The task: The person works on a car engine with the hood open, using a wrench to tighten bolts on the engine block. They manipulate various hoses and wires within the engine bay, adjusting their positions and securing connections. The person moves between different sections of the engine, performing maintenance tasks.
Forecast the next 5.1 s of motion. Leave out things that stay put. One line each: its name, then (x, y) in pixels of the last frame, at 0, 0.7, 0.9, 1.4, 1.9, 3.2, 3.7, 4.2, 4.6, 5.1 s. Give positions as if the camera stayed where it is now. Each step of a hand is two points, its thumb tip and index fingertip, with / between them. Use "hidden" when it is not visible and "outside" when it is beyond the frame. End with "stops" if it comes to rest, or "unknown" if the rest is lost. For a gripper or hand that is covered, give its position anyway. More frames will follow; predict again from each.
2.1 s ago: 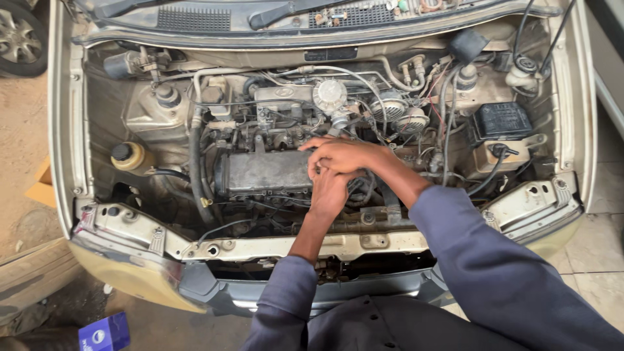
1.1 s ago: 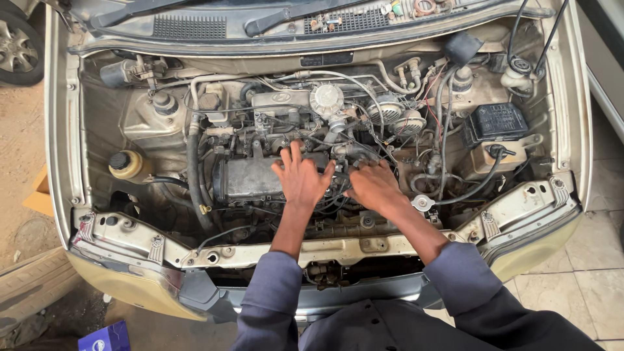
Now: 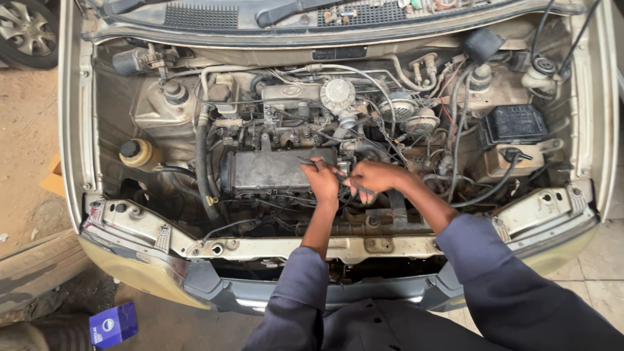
dark metal socket wrench: (336, 173) (328, 169) (324, 173) (328, 165) (326, 164) (326, 167) (350, 151) (339, 117) (337, 119) (336, 124)
left hand: (319, 157)/(318, 157) (328, 146)/(324, 152) (328, 148)/(325, 154) (336, 154)/(330, 157) (337, 161)/(330, 162) (336, 161)/(328, 162) (358, 135)/(355, 135) (335, 98)/(333, 99) (330, 101)/(331, 102) (328, 108)/(329, 108)
right hand: (345, 181)/(356, 193) (344, 192)/(348, 196) (328, 198)/(330, 209) (327, 200)/(327, 210) (319, 202)/(319, 214) (319, 198)/(324, 211) (352, 185)/(350, 194) (350, 135)/(353, 129) (346, 136)/(351, 129) (342, 138)/(347, 132)

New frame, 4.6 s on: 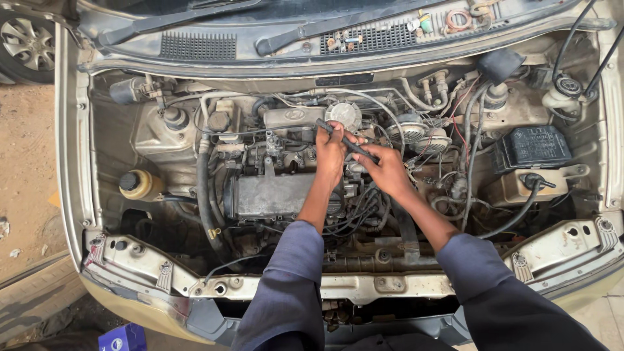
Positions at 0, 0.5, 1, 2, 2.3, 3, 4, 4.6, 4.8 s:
dark metal socket wrench: (348, 142) (346, 147) (339, 155) (354, 142) (348, 145) (356, 147) (336, 141) (337, 134) (326, 137)
left hand: (340, 124)/(341, 125) (338, 131)/(339, 131) (336, 137)/(338, 135) (358, 162)/(358, 157) (342, 178)/(346, 175) (341, 156)/(351, 149) (326, 152)/(328, 148) (328, 148)/(327, 148) (338, 156)/(339, 152)
right hand: (358, 159)/(363, 151) (353, 163)/(358, 155) (343, 174)/(344, 177) (369, 136)/(343, 128) (373, 136)/(338, 134) (361, 175)/(353, 178) (376, 149)/(353, 147) (358, 134)/(340, 132) (349, 129)/(318, 132)

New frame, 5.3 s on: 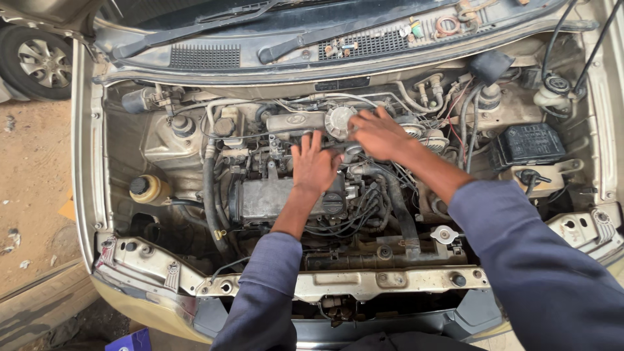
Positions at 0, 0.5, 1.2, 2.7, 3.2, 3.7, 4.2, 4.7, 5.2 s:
dark metal socket wrench: (338, 145) (348, 135) (345, 165) (348, 147) (350, 167) (359, 142) (345, 129) (329, 147) (330, 146)
left hand: (343, 158)/(335, 157) (342, 158)/(336, 155) (338, 142)/(334, 133) (331, 159)/(346, 141) (352, 155)/(337, 133) (335, 157)/(345, 150) (345, 161)/(348, 146) (326, 166)/(325, 149) (336, 176)/(327, 153)
right hand: (372, 141)/(351, 142) (374, 154)/(362, 158) (361, 186)/(361, 183) (358, 147)/(343, 129) (357, 181)/(364, 184) (370, 150)/(364, 134) (380, 150)/(361, 133) (349, 158)/(330, 135) (338, 161)/(337, 139)

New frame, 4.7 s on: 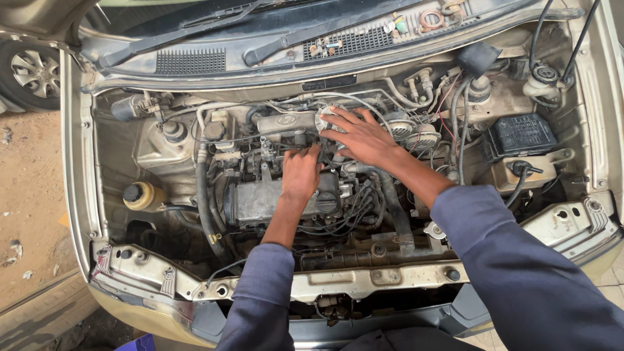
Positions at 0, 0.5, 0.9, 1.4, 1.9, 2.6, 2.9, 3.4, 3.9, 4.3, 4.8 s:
dark metal socket wrench: (322, 146) (324, 145) (326, 149) (316, 155) (317, 156) (321, 159) (320, 158) (337, 160) (331, 164) (331, 171) (333, 171)
left hand: (320, 166)/(318, 149) (330, 175)/(321, 153) (331, 176)/(324, 159) (314, 166)/(311, 160) (312, 165)/(312, 160) (310, 164)/(309, 161) (310, 165)/(307, 163) (334, 176)/(328, 159) (330, 171)/(318, 164) (331, 181)/(317, 171) (327, 179)/(318, 165)
right hand: (342, 157)/(323, 134) (332, 160)/(330, 138) (336, 163)/(331, 145) (322, 165)/(328, 149) (324, 166)/(329, 151) (325, 166)/(330, 155) (318, 166)/(330, 156) (333, 170)/(354, 158) (327, 169)/(342, 162) (323, 179)/(338, 172) (321, 175)/(340, 177)

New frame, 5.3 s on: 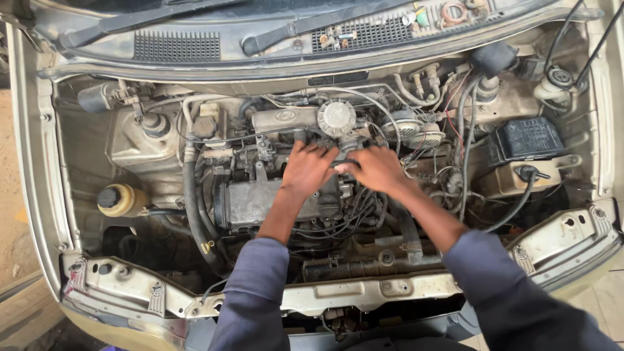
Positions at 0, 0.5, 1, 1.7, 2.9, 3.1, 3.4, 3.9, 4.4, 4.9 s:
dark metal socket wrench: (343, 163) (343, 157) (336, 165) (323, 166) (318, 163) (324, 161) (331, 164) (328, 174) (335, 182) (332, 177)
left hand: (336, 171)/(329, 159) (335, 164)/(331, 154) (333, 168)/(328, 164) (325, 168)/(315, 163) (308, 192)/(310, 190) (296, 144)/(299, 144) (288, 145)/(296, 141) (282, 154)/(291, 151) (286, 159)/(298, 157) (286, 153)/(295, 150)
right hand: (340, 169)/(352, 163) (340, 165)/(356, 164) (331, 170)/(340, 167) (318, 172)/(332, 173) (325, 177)/(329, 162) (326, 174)/(333, 174) (340, 183)/(333, 176) (333, 182)/(328, 181) (342, 190)/(338, 193) (341, 186)/(338, 188)

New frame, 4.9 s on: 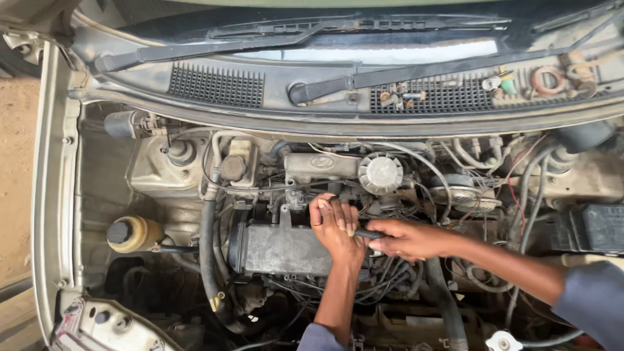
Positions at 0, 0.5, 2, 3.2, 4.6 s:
dark metal socket wrench: (367, 233) (380, 192) (358, 201) (362, 209) (337, 198)
left hand: (319, 200)/(330, 198) (274, 278)/(286, 273) (218, 321)/(229, 321) (234, 309)/(243, 311) (238, 310)/(246, 312)
right hand: (375, 244)/(370, 242) (396, 208)/(391, 195) (356, 218)/(355, 206) (363, 228)/(362, 217) (336, 216)/(339, 208)

